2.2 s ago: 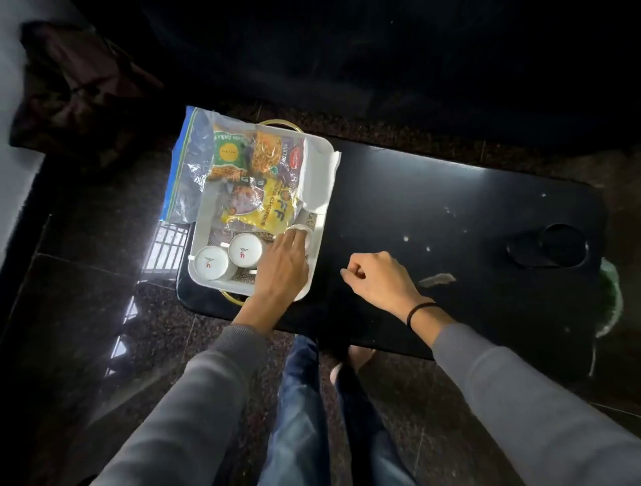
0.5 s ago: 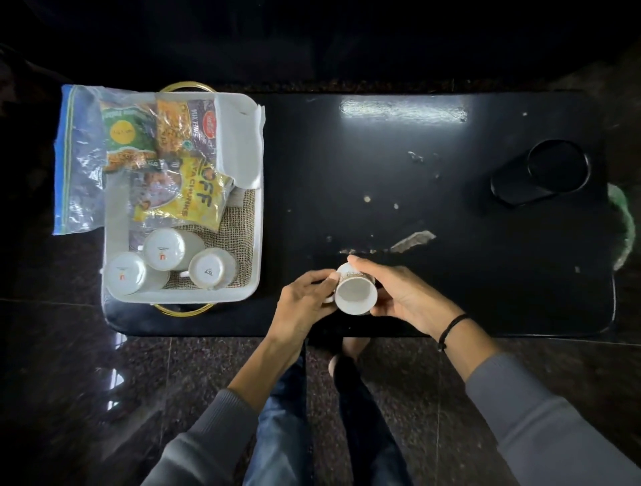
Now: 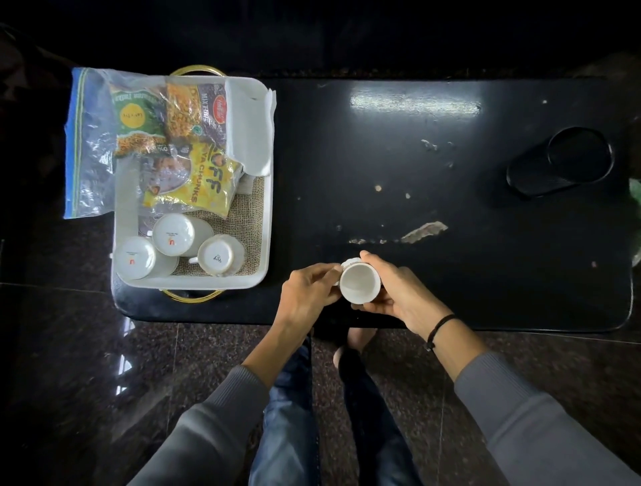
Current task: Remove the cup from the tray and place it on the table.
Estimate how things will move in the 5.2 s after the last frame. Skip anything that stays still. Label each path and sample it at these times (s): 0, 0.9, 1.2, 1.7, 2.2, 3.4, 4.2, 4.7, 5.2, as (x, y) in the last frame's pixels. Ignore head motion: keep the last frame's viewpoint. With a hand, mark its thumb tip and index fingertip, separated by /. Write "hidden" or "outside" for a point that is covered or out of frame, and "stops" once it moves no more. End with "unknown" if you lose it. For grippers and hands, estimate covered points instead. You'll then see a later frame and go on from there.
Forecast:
white patterned teacup: (360, 282) (344, 274) (344, 274) (344, 274) (344, 274) (364, 279) (359, 281) stops
white patterned teacup: (219, 256) (210, 255) (223, 252) (236, 248) (321, 218) (431, 291) (419, 288) (411, 286) (411, 286)
plain white mug: (181, 235) (181, 235) (181, 235) (181, 235) (181, 235) (181, 235) (181, 235) (193, 227) (196, 237)
left hand: (337, 269)/(343, 266) (267, 239)/(266, 235) (233, 266)/(229, 227) (239, 260)/(233, 219) (341, 236)/(316, 198) (381, 293)/(385, 255) (317, 246)/(321, 233) (200, 251)/(204, 218) (188, 252)/(200, 221)
right hand: (361, 254)/(363, 273) (315, 218)/(324, 236) (246, 237)/(262, 253) (253, 240)/(258, 249) (338, 205)/(335, 212) (413, 315)/(437, 278) (333, 248)/(336, 232) (215, 224)/(221, 214) (216, 228)/(222, 221)

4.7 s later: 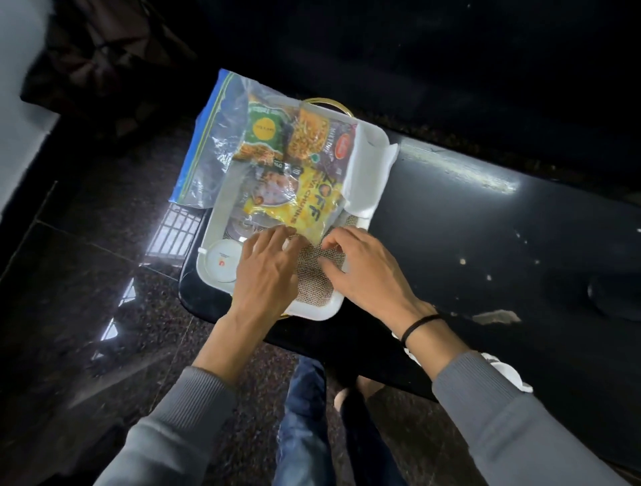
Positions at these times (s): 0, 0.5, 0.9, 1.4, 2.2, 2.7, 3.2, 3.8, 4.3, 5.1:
plain white mug: (283, 246) (283, 256) (331, 260) (409, 270) (440, 289) stops
plain white mug: (224, 261) (224, 261) (224, 261) (224, 261) (224, 261) (224, 261) (224, 261) (234, 260) (241, 259) (425, 252)
left hand: (288, 273)/(301, 242) (274, 269)/(294, 244) (338, 279)/(347, 238) (408, 254)/(401, 237) (424, 280)/(424, 276) (420, 279)/(420, 276) (395, 268)/(390, 261) (263, 255)/(265, 237) (254, 275)/(242, 234) (440, 256)/(415, 226)
right hand: (319, 256)/(324, 246) (315, 258)/(320, 252) (333, 289)/(343, 231) (416, 272)/(418, 255) (453, 262)/(437, 286) (461, 253)/(446, 289) (443, 243)/(459, 260) (285, 241)/(296, 247) (265, 255)/(276, 259) (446, 233)/(424, 240)

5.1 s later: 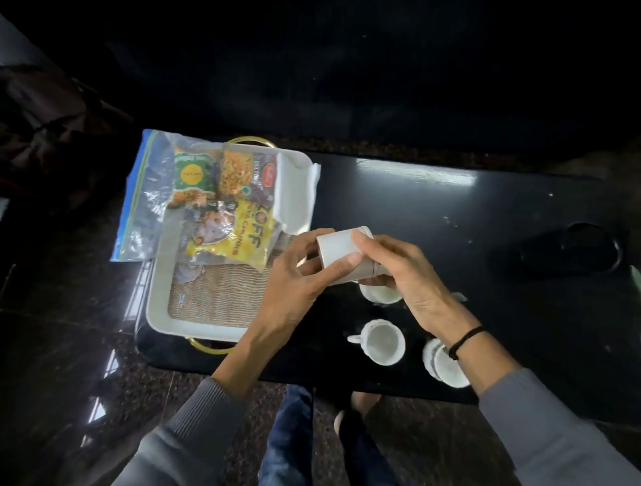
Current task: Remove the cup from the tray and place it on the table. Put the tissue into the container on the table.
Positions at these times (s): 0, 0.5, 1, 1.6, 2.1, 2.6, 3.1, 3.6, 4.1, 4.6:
plain white mug: (347, 255) (463, 298) (443, 304) (444, 306) (451, 307) stops
white paper tissue: (296, 196) (296, 196) (296, 196) (296, 196) (296, 196) (297, 183) (296, 196) (313, 204) (407, 220) (513, 237)
left hand: (354, 256)/(335, 233) (437, 298)/(432, 275) (421, 301)/(425, 291) (408, 290)/(411, 282) (314, 237)/(314, 225) (285, 202)/(273, 193) (289, 184)/(278, 194) (298, 172)/(301, 181) (392, 207)/(387, 198) (505, 218)/(493, 212)
right hand: (358, 233)/(348, 244) (452, 299)/(475, 284) (433, 316)/(461, 289) (425, 291)/(454, 267) (327, 243)/(335, 224) (287, 211)/(286, 194) (295, 186)/(309, 167) (321, 193)/(323, 181) (426, 204)/(420, 196) (535, 235)/(527, 220)

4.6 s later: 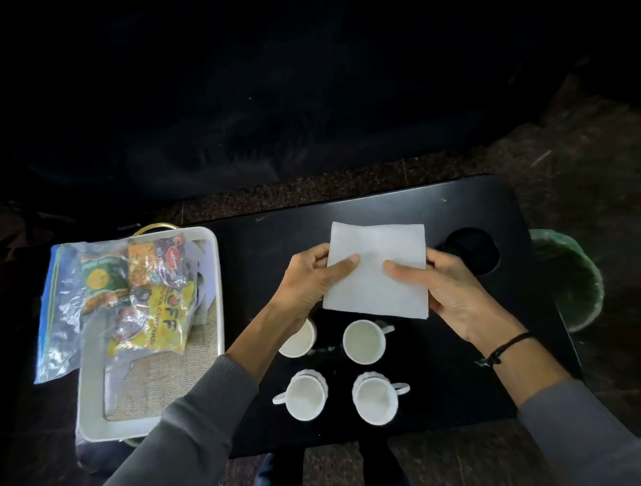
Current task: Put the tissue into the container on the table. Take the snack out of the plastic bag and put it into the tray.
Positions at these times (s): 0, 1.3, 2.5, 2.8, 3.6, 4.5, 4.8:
white paper tissue: (377, 270) (476, 246) stops
clear zip bag with blue seal: (116, 303) (116, 303) (116, 303) (116, 303) (123, 295) (107, 300) (104, 295)
green snack packet: (103, 283) (103, 283) (103, 283) (103, 283) (103, 283) (77, 276) (79, 269)
brown and orange snack packet: (157, 261) (157, 261) (157, 261) (157, 261) (157, 261) (134, 265) (126, 273)
left hand: (359, 257)/(356, 250) (421, 257)/(428, 257) (385, 267)/(393, 265) (282, 294)/(289, 289) (38, 335)/(13, 328) (32, 340)/(40, 327) outside/(25, 311)
right hand: (389, 266)/(386, 250) (506, 243)/(502, 242) (429, 265)/(436, 262) (311, 292)/(315, 289) (67, 320)/(68, 322) outside/(35, 318) (11, 320)/(26, 325)

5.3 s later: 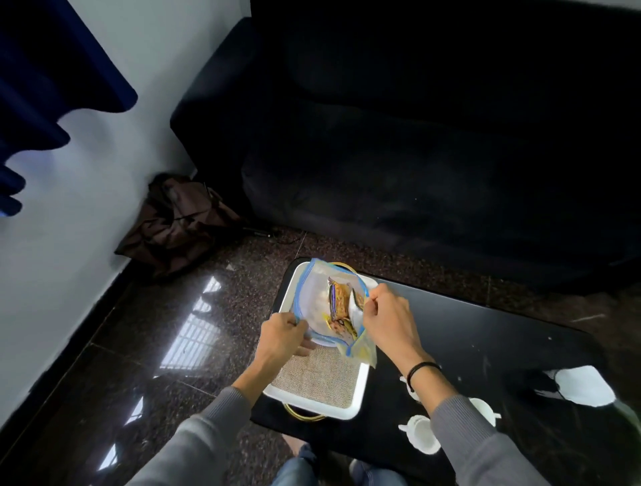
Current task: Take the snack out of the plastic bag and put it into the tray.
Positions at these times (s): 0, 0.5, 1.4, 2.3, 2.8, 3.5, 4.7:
clear zip bag with blue seal: (335, 311) (337, 348) (358, 303) (361, 324) (341, 337) (314, 361) (324, 362)
green snack packet: hidden hidden hidden hidden (336, 327) (388, 310) (345, 287)
yellow soya chunks packet: hidden hidden (331, 279) (326, 286) (311, 306) (292, 337) (306, 333)
brown and orange snack packet: (340, 303) (335, 341) (326, 341) (328, 369) (311, 371) (278, 385) (293, 382)
left hand: (302, 322)/(306, 333) (326, 310)/(322, 307) (293, 287)/(302, 300) (297, 290)/(321, 311) (298, 307)/(301, 327) (280, 332)/(276, 343) (290, 329)/(288, 342)
right hand: (372, 298)/(372, 301) (360, 304)/(355, 300) (358, 295)/(337, 302) unknown

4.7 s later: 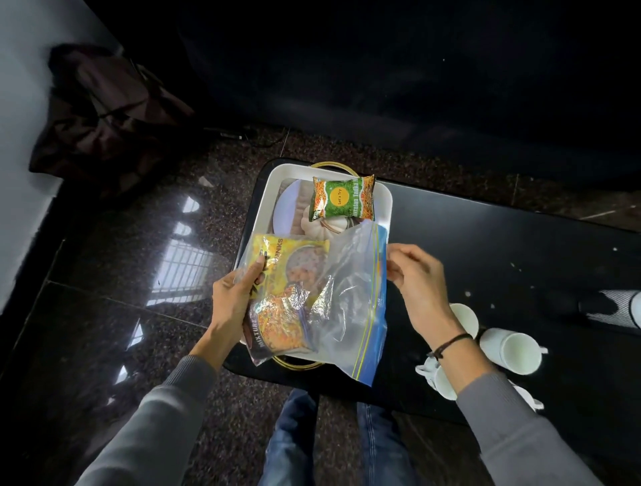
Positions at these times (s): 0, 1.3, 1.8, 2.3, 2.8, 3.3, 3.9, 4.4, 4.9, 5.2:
clear zip bag with blue seal: (319, 299) (334, 306) (333, 293) (306, 303) (291, 339) (293, 347) (300, 332) (310, 320) (340, 312) (332, 310)
yellow soya chunks packet: (290, 266) (327, 271) (352, 275) (425, 268) (389, 235) (337, 245) (328, 245) stops
brown and orange snack packet: (279, 327) (289, 328) (291, 322) (260, 334) (239, 366) (234, 373) (252, 355) (269, 347) (295, 338) (342, 281)
left hand: (266, 263)/(264, 281) (267, 258)/(280, 280) (276, 261)/(277, 278) (258, 275)/(268, 271) (241, 297)/(253, 299) (237, 300)/(251, 304) (244, 289)/(257, 290) (254, 280)/(268, 281) (278, 254)/(289, 282) (298, 299)/(291, 314)
right hand: (386, 256)/(382, 253) (330, 272)/(339, 276) (360, 272)/(355, 274) (432, 255)/(426, 265) (403, 242)/(397, 231) (351, 258)/(350, 253) (381, 280)/(380, 278) (328, 334)/(322, 338) (325, 321)/(333, 328) (365, 274)/(363, 270)

